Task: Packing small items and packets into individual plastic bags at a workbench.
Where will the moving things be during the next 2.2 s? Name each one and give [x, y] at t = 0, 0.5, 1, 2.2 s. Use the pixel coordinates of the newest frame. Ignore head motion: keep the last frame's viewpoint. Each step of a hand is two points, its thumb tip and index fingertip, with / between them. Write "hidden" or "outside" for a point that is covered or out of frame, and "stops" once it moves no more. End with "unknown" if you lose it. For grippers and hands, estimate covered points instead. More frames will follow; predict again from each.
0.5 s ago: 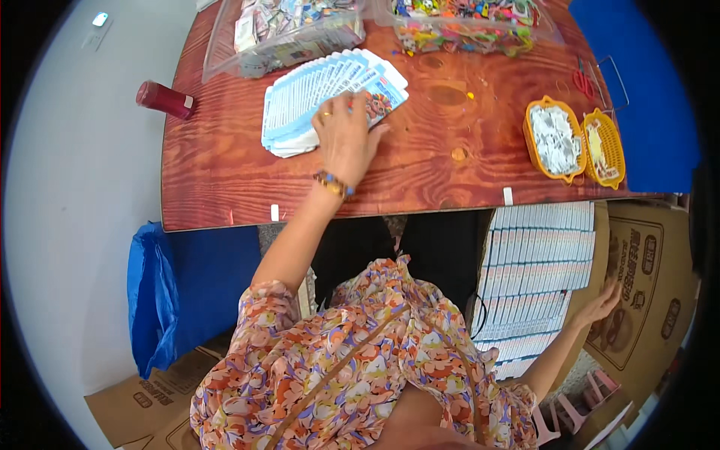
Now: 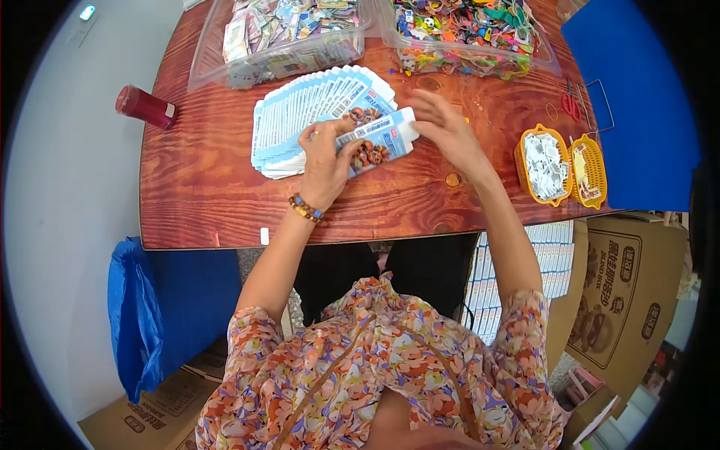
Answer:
small blue printed carton: [377, 143] [385, 163] [386, 165] [391, 211]
left hand: [357, 144]/[346, 126] [382, 200]/[361, 136] [392, 190]/[363, 154] [380, 212]/[378, 172]
right hand: [418, 121]/[412, 105] [396, 141]/[389, 134] [401, 170]/[405, 151] [408, 177]/[400, 169]

